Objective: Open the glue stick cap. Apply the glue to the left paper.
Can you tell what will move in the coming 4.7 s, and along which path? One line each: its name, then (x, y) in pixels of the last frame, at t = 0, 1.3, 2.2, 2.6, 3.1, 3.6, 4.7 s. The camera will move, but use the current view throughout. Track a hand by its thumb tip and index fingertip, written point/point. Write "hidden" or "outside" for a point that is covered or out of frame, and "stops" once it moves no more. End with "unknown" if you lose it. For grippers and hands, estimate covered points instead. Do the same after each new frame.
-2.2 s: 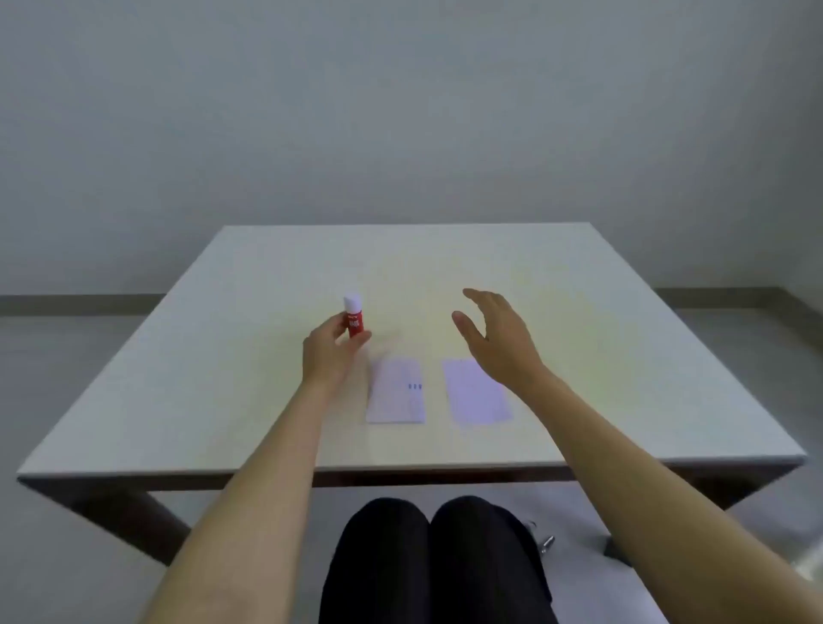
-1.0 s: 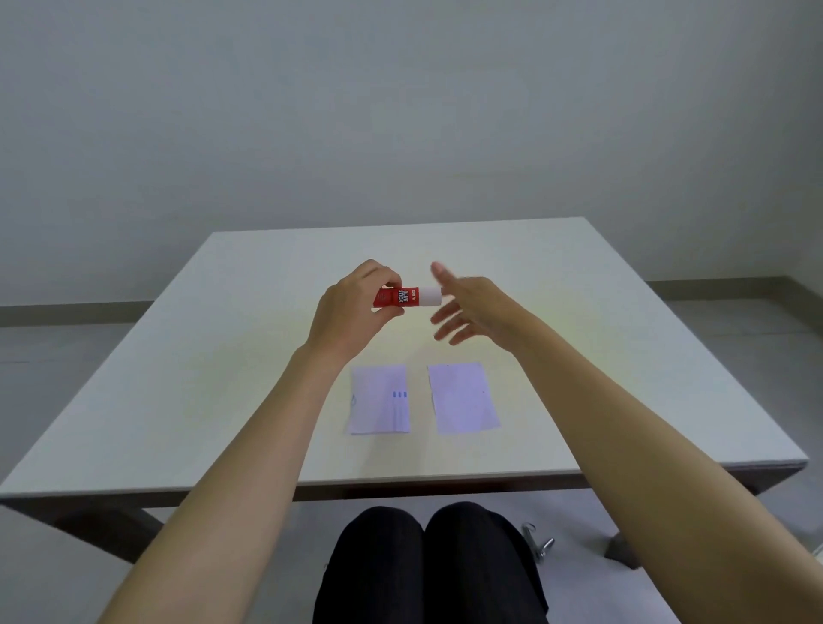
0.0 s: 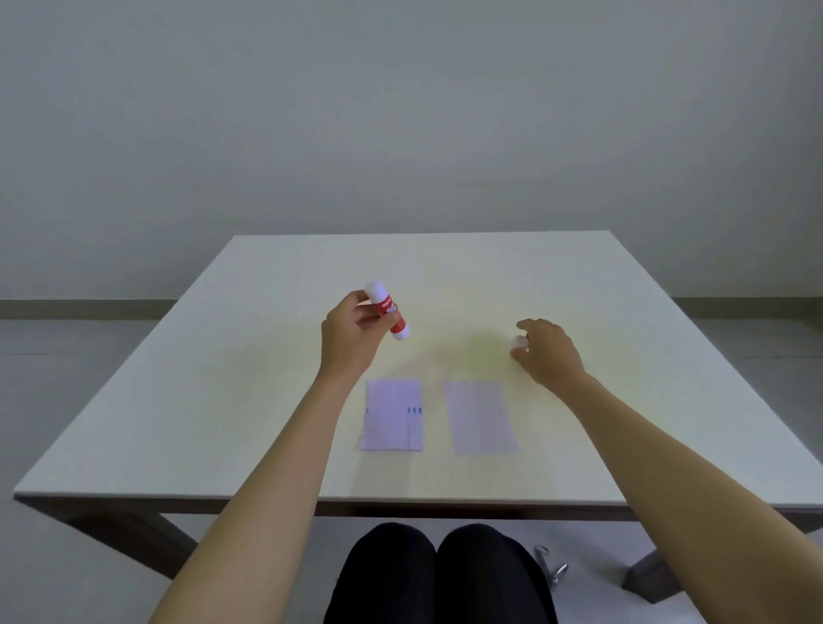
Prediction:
red glue stick: (390, 311) (425, 294) (420, 301) (439, 303) (415, 370) (387, 403) (418, 407)
left hand: (393, 310)/(390, 306) (430, 286)/(423, 280) (428, 297)/(423, 290) (437, 313)/(433, 283) (382, 436)/(382, 376) stops
right hand: (521, 344)/(520, 329) (451, 293)/(438, 318) (448, 299)/(426, 320) (448, 298)/(438, 303) (409, 372)/(407, 374) (378, 410)/(382, 415) (412, 418)/(410, 422)

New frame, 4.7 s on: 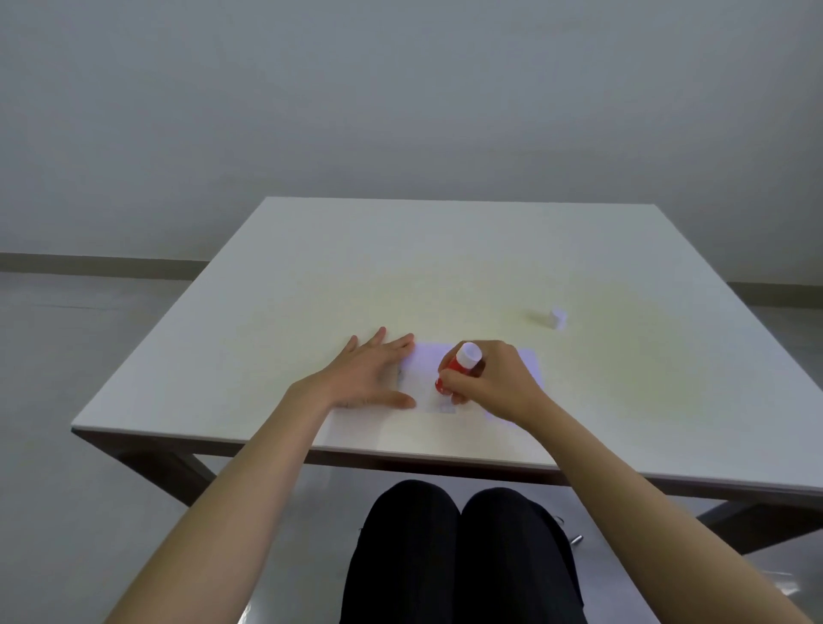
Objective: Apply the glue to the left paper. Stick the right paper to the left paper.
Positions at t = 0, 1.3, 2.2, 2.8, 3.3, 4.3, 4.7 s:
red glue stick: (457, 368) (470, 331) (374, 291) stops
paper slip with printed text: (426, 377) (426, 377) (426, 377) (426, 358) (453, 311) (526, 365) (521, 375)
left hand: (417, 401)/(413, 335) (472, 342)/(476, 328) (370, 290)/(378, 302) (385, 306)/(334, 264) (407, 323)/(411, 342) (488, 377)/(476, 366) (487, 387)/(471, 376)
right hand: (448, 379)/(446, 384) (476, 329)/(468, 332) (466, 355)/(454, 350) (403, 430)/(415, 422) (499, 311)/(491, 313) (547, 385)/(554, 396) (544, 394)/(552, 404)

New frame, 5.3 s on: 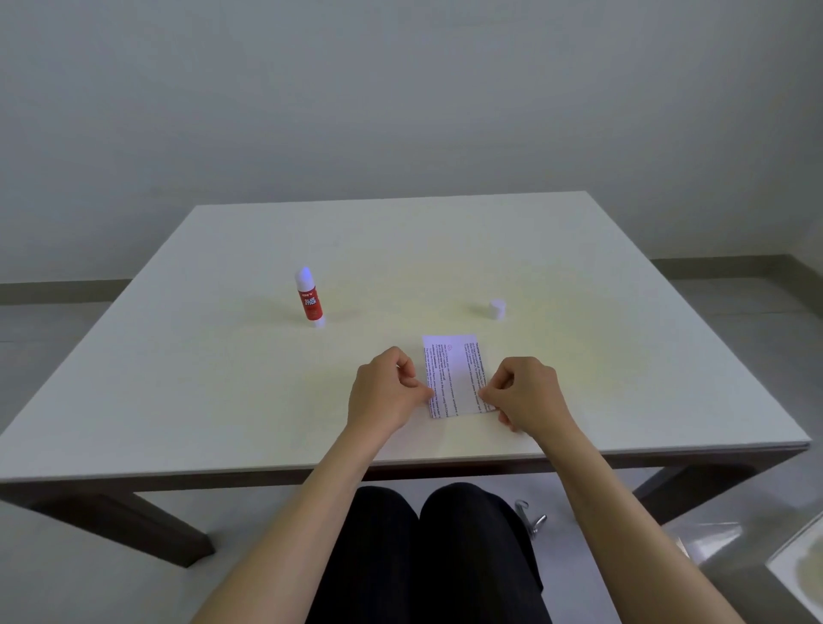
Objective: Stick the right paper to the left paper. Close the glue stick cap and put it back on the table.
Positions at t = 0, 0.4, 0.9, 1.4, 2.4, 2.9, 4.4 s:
red glue stick: (310, 300) (310, 300) (310, 300) (310, 300) (310, 300) (310, 300) (340, 289)
paper slip with printed text: (457, 376) (455, 380) (401, 371) stops
left hand: (425, 393)/(411, 380) (437, 389)/(438, 346) (397, 394)/(394, 343) (397, 399)/(394, 340) (396, 399)/(393, 339) (396, 400)/(393, 340) (344, 280)/(351, 295)
right hand: (491, 392)/(497, 398) (484, 388)/(477, 366) (433, 380)/(432, 357) (394, 404)/(390, 362) (413, 394)/(421, 340) (390, 450)/(388, 380) (421, 309)/(402, 331)

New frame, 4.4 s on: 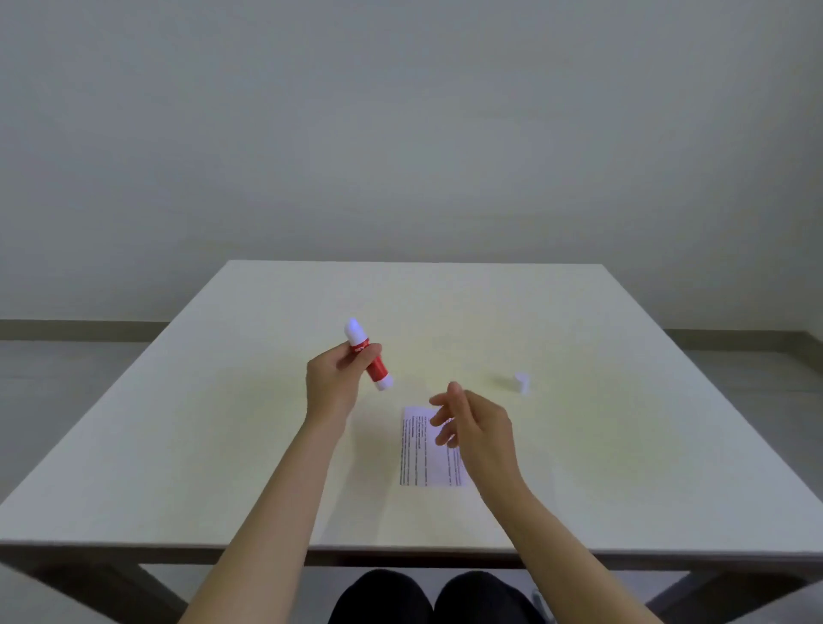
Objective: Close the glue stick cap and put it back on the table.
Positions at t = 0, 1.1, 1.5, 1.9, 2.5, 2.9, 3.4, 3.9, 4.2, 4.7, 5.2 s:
red glue stick: (369, 356) (426, 359) (421, 358) (408, 371) (393, 375) (395, 370) (399, 381) (402, 387) (413, 382) (362, 357) (367, 368)
white glue stick cap: (522, 382) (522, 382) (522, 382) (522, 382) (465, 375) (446, 369) (427, 376) (432, 384) (436, 376) (359, 334) (364, 347)
left hand: (374, 347)/(380, 363) (433, 346)/(434, 348) (428, 345)/(434, 350) (422, 359)/(418, 356) (410, 389)/(404, 371) (413, 383)/(406, 363) (422, 391)/(414, 374) (420, 396)/(421, 379) (424, 401)/(422, 385) (369, 351)/(353, 345) (370, 374)/(359, 364)
right hand: (451, 384)/(430, 404) (433, 392)/(447, 393) (434, 380)/(419, 389) (414, 408)/(433, 389) (467, 384)/(461, 364) (447, 378)/(441, 355) (427, 373)/(423, 370) (429, 362)/(432, 378) (444, 346)/(456, 408) (462, 388)/(468, 356) (455, 398)/(457, 367)

